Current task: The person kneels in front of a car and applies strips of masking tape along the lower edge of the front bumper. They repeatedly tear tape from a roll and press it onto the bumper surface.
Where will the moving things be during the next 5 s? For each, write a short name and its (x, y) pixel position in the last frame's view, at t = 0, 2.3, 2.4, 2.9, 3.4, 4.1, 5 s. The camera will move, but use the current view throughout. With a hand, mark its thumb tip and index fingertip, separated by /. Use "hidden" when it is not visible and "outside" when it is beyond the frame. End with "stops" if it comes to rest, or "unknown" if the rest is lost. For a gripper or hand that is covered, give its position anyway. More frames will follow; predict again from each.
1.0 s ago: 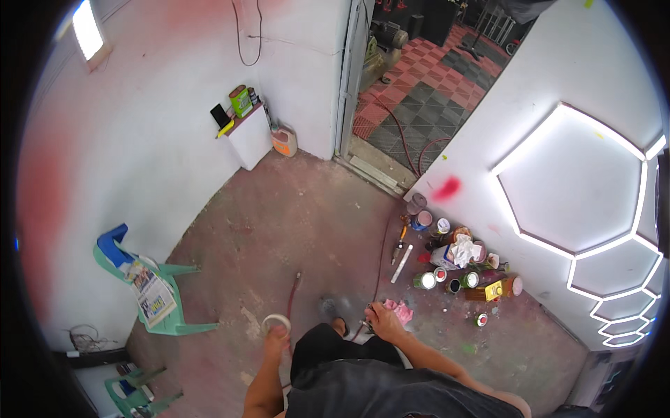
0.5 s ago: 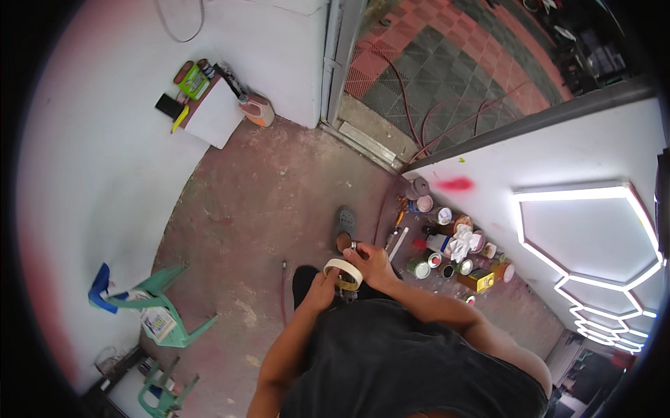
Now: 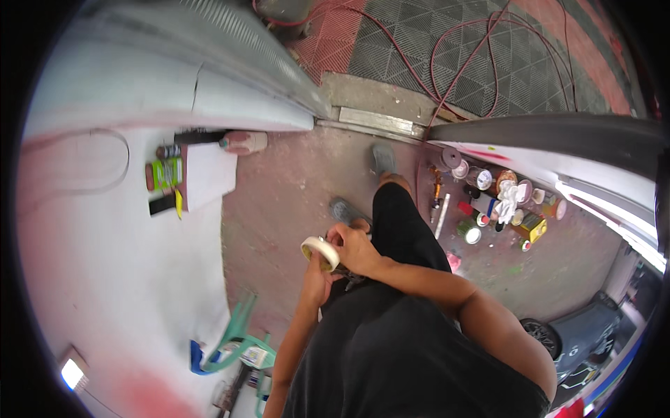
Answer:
roll of cream masking tape: (320, 253) (326, 341) (356, 358) outside outside outside outside
metal paint spray gun: (352, 278) (321, 337) (346, 351) (322, 365) (299, 390) (307, 406) outside
left hand: (312, 249)/(333, 244) (320, 349)/(323, 333) (345, 364)/(343, 351) outside/(358, 414) (420, 380)/(425, 374) outside outside
right hand: (325, 245)/(331, 243) (335, 323)/(337, 320) (332, 345)/(341, 348) (320, 369)/(313, 361) (299, 391)/(294, 389) (307, 408)/(303, 405) outside

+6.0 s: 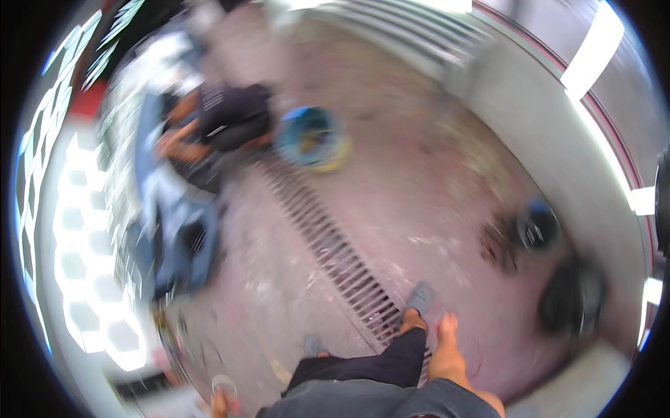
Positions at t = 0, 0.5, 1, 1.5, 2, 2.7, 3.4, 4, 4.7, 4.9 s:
roll of cream masking tape: (224, 387) (276, 409) (230, 398) (225, 397) (191, 392) (172, 361) (146, 323) (134, 306) (142, 324) (144, 322)
left hand: (220, 375)/(229, 381) (268, 409)/(281, 409) (225, 402)/(233, 399) (223, 400)/(228, 396) (188, 392)/(194, 390) (170, 363)/(174, 360) (144, 323)/(149, 322) (136, 309)/(141, 310) (143, 303)/(146, 304) (147, 304)/(149, 305)
right hand: (450, 311)/(451, 310) (362, 341)/(375, 333) (282, 308)/(290, 308) (177, 310)/(180, 307) (193, 327)/(197, 327) (163, 315)/(165, 311) (150, 320)/(151, 317) (134, 310)/(135, 307) (141, 324)/(142, 322) (143, 323)/(144, 321)

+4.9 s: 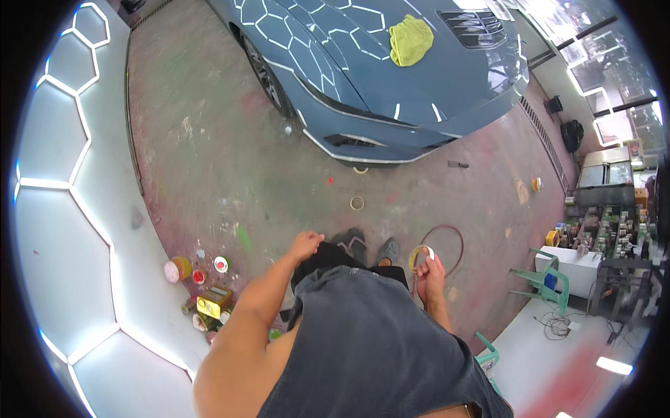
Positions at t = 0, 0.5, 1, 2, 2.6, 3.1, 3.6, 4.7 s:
roll of cream masking tape: (421, 258) (472, 232) (467, 206) (501, 249) (545, 206) (556, 164) (535, 140) (472, 150)
left hand: (323, 234)/(320, 240) (357, 226)/(354, 229) (327, 265)/(325, 267) (466, 230)/(465, 224) (546, 201)/(551, 196) (552, 156)/(552, 158) (531, 139)/(528, 132) (472, 154)/(469, 149)
right hand: (428, 256)/(423, 249) (477, 230)/(472, 227) (474, 217)/(468, 202) (495, 261)/(495, 253) (544, 217)/(543, 212) (562, 173)/(561, 160) (540, 148)/(537, 135) (476, 153)/(466, 145)

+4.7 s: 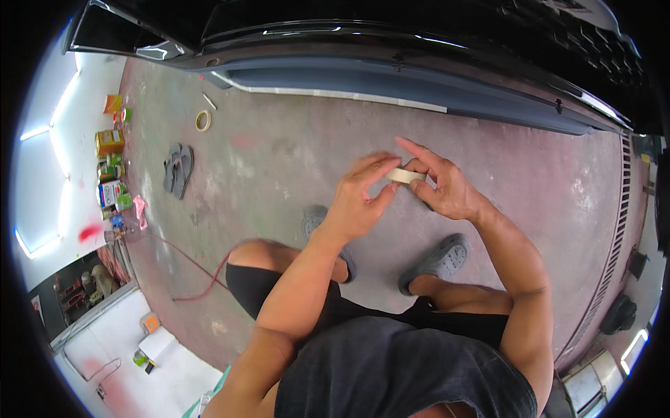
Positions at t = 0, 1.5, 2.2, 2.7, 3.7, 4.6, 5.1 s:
roll of cream masking tape: (406, 177) (373, 158) hidden hidden (409, 162) (417, 167) (419, 167)
left hand: (394, 183)/(396, 162) (370, 168)/(363, 162) (364, 166)/(357, 154) (378, 163)/(370, 152) (398, 170)/(401, 158) (402, 161)/(399, 161) (408, 165)/(403, 159)
right hand: (410, 193)/(400, 144) (379, 165)/(377, 160) (373, 163)/(372, 157) (379, 166)/(380, 159) (409, 181)/(406, 172) (430, 175)/(422, 155) (425, 178)/(423, 143)

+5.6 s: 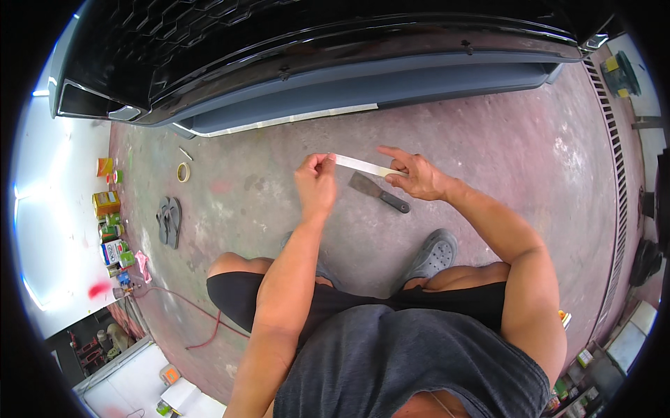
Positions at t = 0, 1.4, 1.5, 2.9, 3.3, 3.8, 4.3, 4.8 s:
roll of cream masking tape: (398, 173) (379, 174) (381, 174) (397, 142) (426, 117) (426, 113) stops
strip of masking tape: (358, 164) (338, 153) (342, 152) (375, 129) (388, 113) (386, 110) stops
left hand: (332, 156)/(332, 162) (360, 161)/(327, 142) (362, 160)/(329, 139) (359, 132)/(358, 129) (368, 116)/(366, 115) (365, 115)/(356, 113) stops
right hand: (392, 181)/(381, 148) (378, 175)/(375, 181) (379, 175)/(376, 182) (396, 129)/(396, 131) (411, 114)/(408, 118) (408, 110)/(407, 112) (414, 109)/(412, 112) (415, 108)/(414, 114)

